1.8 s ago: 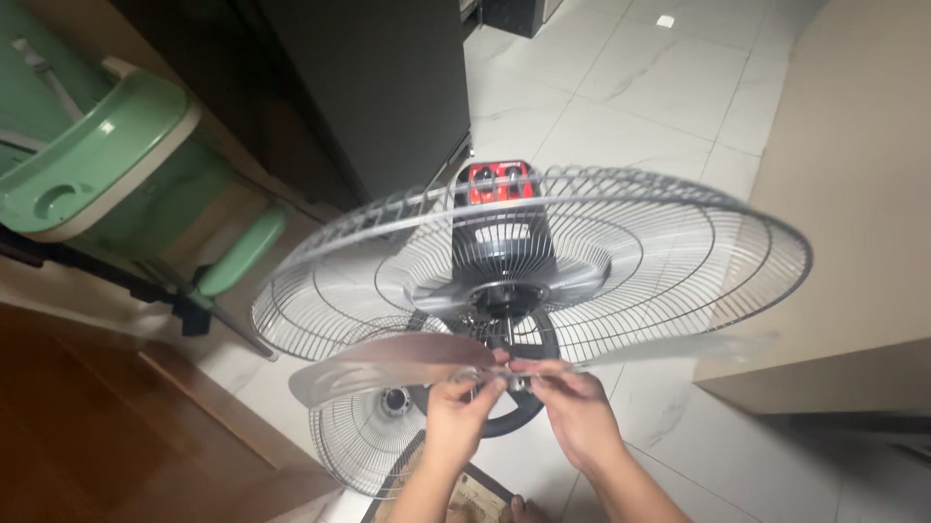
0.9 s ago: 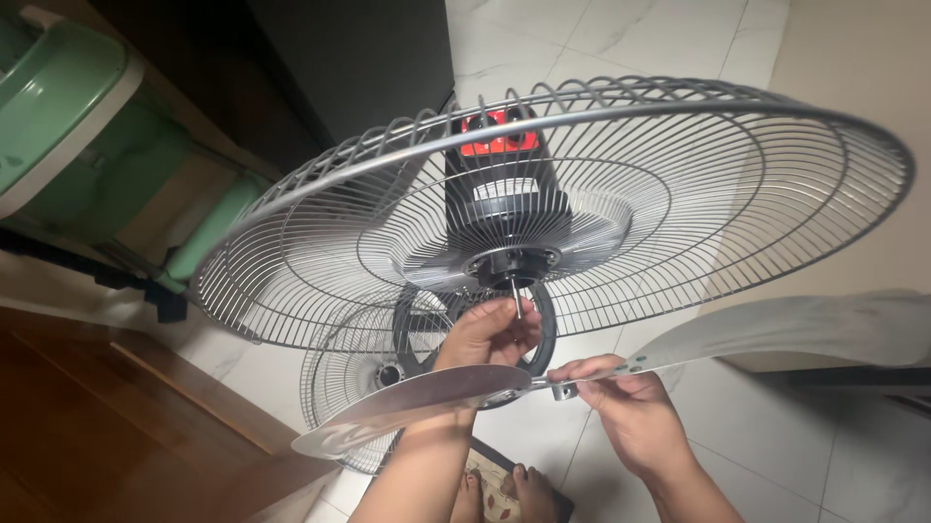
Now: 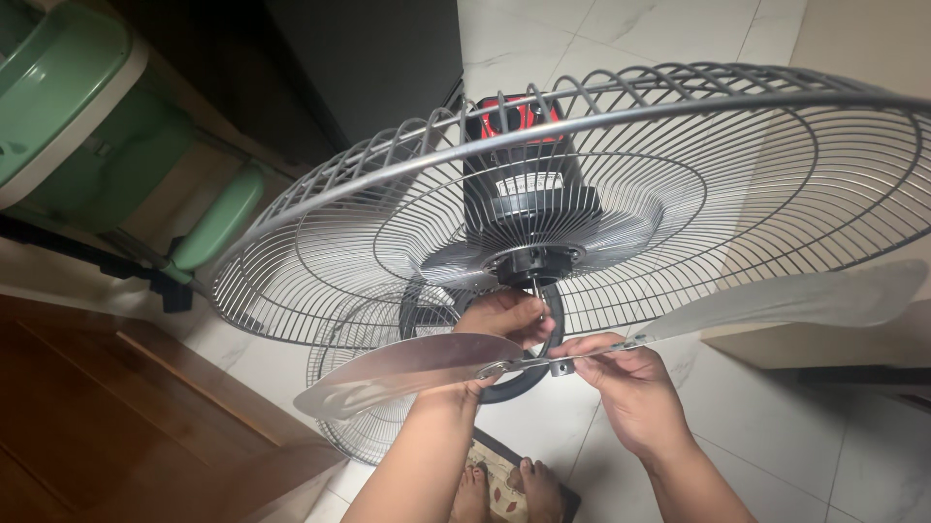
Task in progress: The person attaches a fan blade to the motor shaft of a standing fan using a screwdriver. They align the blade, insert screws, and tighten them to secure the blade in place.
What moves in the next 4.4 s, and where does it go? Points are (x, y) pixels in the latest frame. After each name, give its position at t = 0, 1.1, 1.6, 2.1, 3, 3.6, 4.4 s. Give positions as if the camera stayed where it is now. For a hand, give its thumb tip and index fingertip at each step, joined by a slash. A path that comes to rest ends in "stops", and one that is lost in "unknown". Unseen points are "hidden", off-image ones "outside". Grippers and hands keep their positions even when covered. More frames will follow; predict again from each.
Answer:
three-bladed metal fan blade: (559, 360) (557, 353) (549, 348) (547, 345) (539, 317) (546, 314) (545, 308)
left hand: (536, 300)/(543, 307) (527, 297)/(548, 297) (530, 302)/(547, 303) (538, 305)/(551, 304) (518, 348)/(521, 320) (543, 338)/(539, 318) (543, 329)/(536, 303)
right hand: (579, 365)/(573, 356) (582, 355)/(572, 345) (577, 348)/(568, 336) (574, 343)/(567, 333) (564, 320)/(567, 316) (569, 318)/(567, 308) (566, 309)/(565, 306)

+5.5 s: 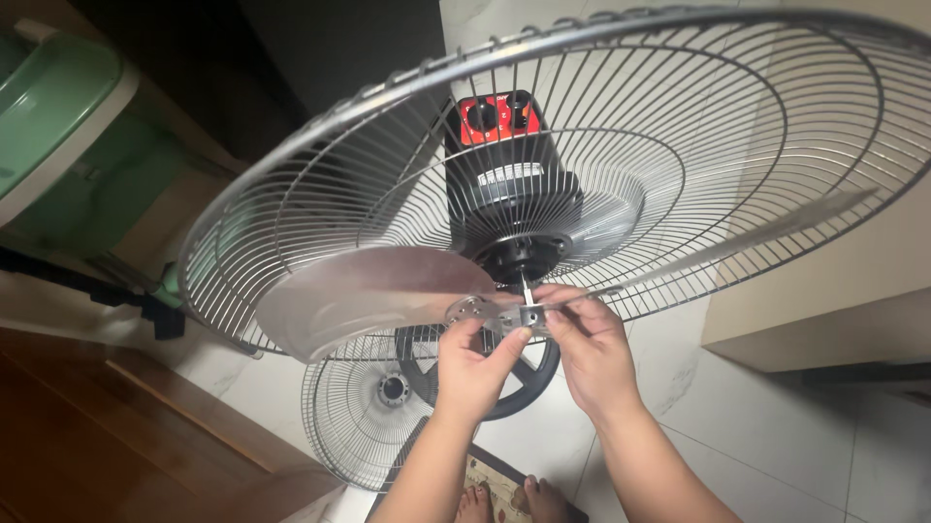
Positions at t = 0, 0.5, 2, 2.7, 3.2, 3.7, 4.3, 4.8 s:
three-bladed metal fan blade: (529, 314) (524, 297) (579, 394) (780, 498) (594, 394) (531, 332) (525, 328) (528, 323)
left hand: (527, 334)/(518, 307) (521, 317)/(511, 289) (571, 420)/(564, 395) (712, 502)/(706, 487) (575, 426)/(571, 399) (523, 343)/(521, 333) (514, 339)/(512, 334) (516, 333)/(518, 311)
right hand: (550, 317)/(545, 307) (544, 299)/(536, 281) (593, 415)/(613, 381) (776, 520)/(724, 491) (607, 416)/(588, 379) (549, 343)/(540, 317) (542, 336)/(539, 310) (546, 327)/(540, 295)

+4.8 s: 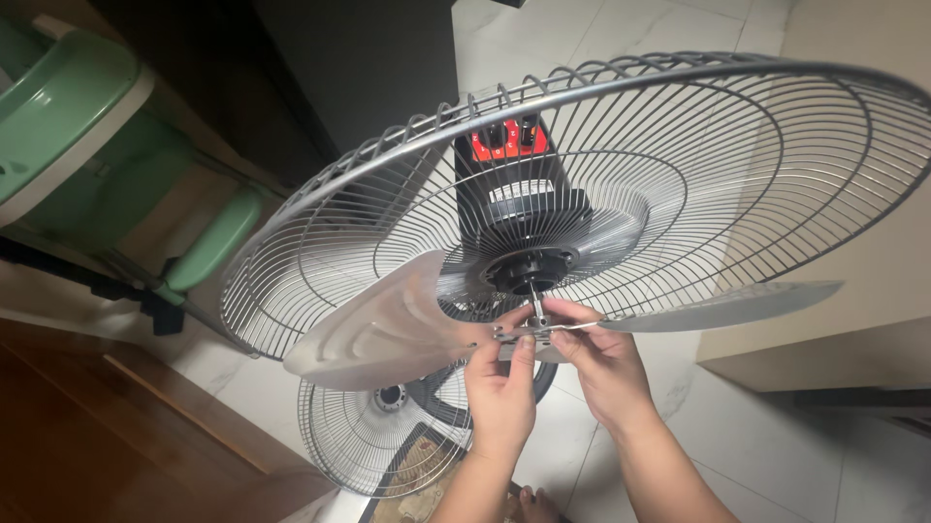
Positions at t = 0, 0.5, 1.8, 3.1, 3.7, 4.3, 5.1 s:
three-bladed metal fan blade: (540, 331) (534, 326) (529, 299) (532, 334) (538, 334) (528, 335) (536, 348)
left hand: (528, 340)/(530, 319) (523, 331)/(525, 307) (518, 314)/(511, 308) (532, 359)/(518, 329) (506, 341)/(528, 318) (515, 358)/(511, 353) (509, 337)/(523, 327)
right hand: (557, 335)/(550, 304) (552, 332)/(545, 303) (550, 308)/(554, 296) (540, 352)/(555, 327) (552, 339)/(559, 331) (546, 346)/(542, 329) (557, 357)/(558, 334)

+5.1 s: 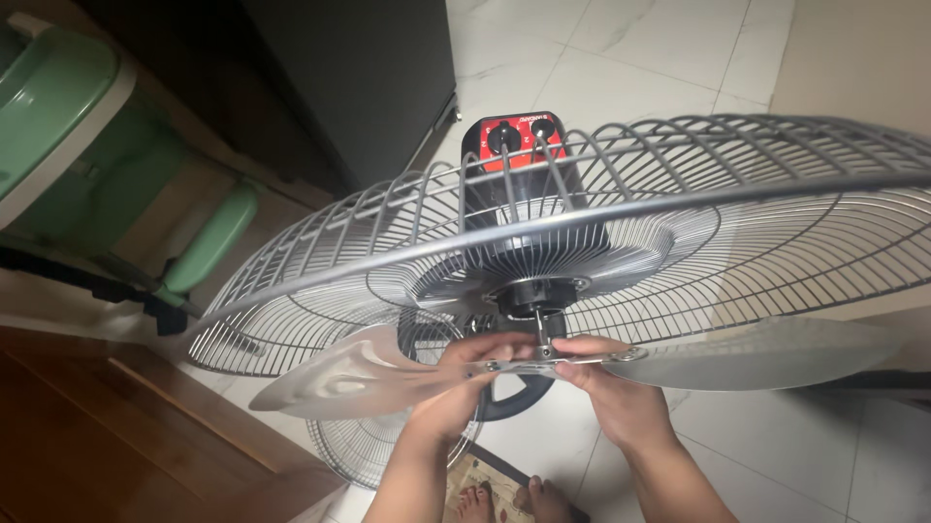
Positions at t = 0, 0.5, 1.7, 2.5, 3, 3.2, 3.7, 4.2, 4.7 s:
three-bladed metal fan blade: (544, 363) (541, 417) (554, 410) (555, 381) (550, 366) (551, 361) (546, 335) (540, 318) (539, 311)
left hand: (515, 353)/(529, 340) (531, 337)/(563, 325) (537, 338)/(538, 328) (538, 337)/(534, 333) (536, 341)/(544, 337) (533, 347)/(543, 333) (531, 353)/(527, 335) (524, 334)/(519, 322) (524, 326)/(516, 316)
right hand: (567, 371)/(567, 346) (563, 421)/(564, 407) (579, 416)/(581, 401) (579, 388)/(581, 371) (576, 374)/(578, 358) (575, 368)/(576, 350) (565, 342)/(561, 320) (559, 326)/(566, 310) (555, 316)/(564, 292)

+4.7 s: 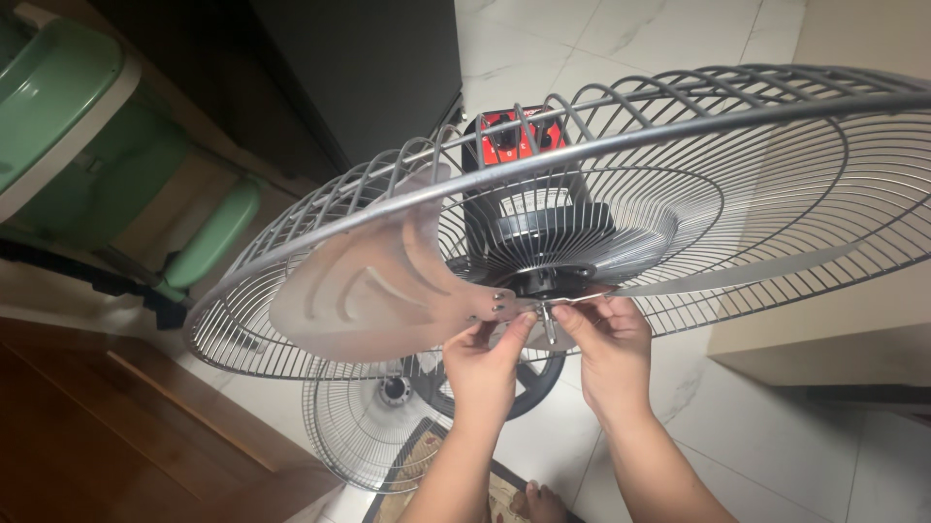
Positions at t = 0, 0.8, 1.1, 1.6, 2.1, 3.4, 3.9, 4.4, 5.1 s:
three-bladed metal fan blade: (544, 305) (543, 306) (543, 304) (544, 300) (537, 301) (540, 299) (567, 358) (585, 444) (537, 473)
left hand: (528, 320)/(521, 309) (529, 324)/(526, 315) (528, 329)/(518, 316) (524, 316)/(516, 310) (556, 345)/(495, 302) (526, 305)/(520, 280) (522, 340)/(525, 290) (574, 481)/(572, 429) (531, 507)/(542, 470)
right hand: (560, 310)/(570, 286) (562, 313)/(563, 297) (565, 311)/(570, 301) (566, 316)/(568, 306) (588, 304)/(582, 290) (552, 315)/(569, 290) (572, 376)/(581, 357) (613, 470)/(599, 429) (559, 508)/(549, 463)

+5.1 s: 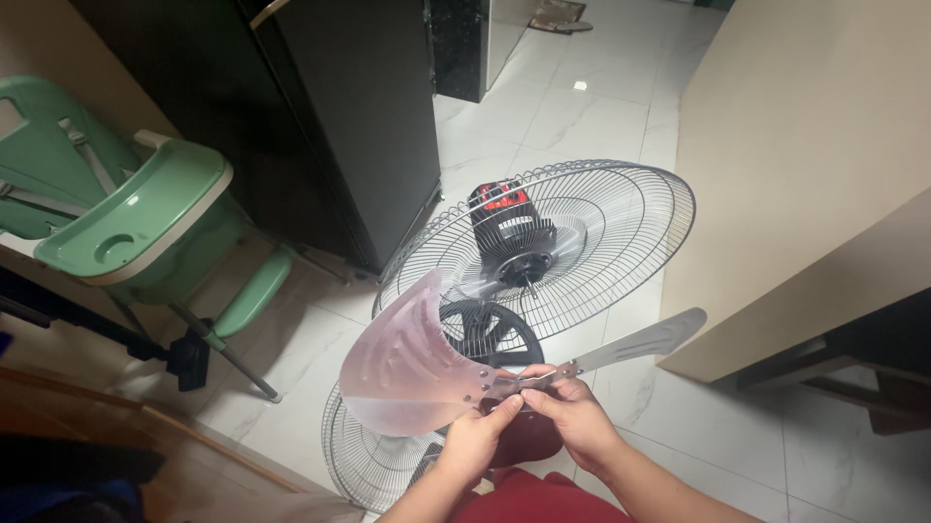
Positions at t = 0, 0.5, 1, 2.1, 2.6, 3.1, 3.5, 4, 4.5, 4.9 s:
three-bladed metal fan blade: (515, 385) (534, 357) (542, 327) (638, 295) (653, 279) (559, 320) (522, 317) (526, 315) stops
left hand: (513, 401)/(519, 393) (534, 372)/(528, 351) (540, 337)/(534, 325) (655, 274)/(645, 261) (661, 285)/(643, 269) (566, 329)/(552, 314) (528, 324)/(515, 314) (526, 319)/(516, 307) (527, 318)/(517, 302) (528, 316)/(518, 298)
right hand: (527, 396)/(521, 377) (545, 373)/(536, 346) (576, 378)/(566, 356) outside outside (717, 236)/(711, 230) (596, 350)/(582, 340) (536, 324)/(531, 306) (542, 320)/(535, 309) (541, 315)/(534, 308)

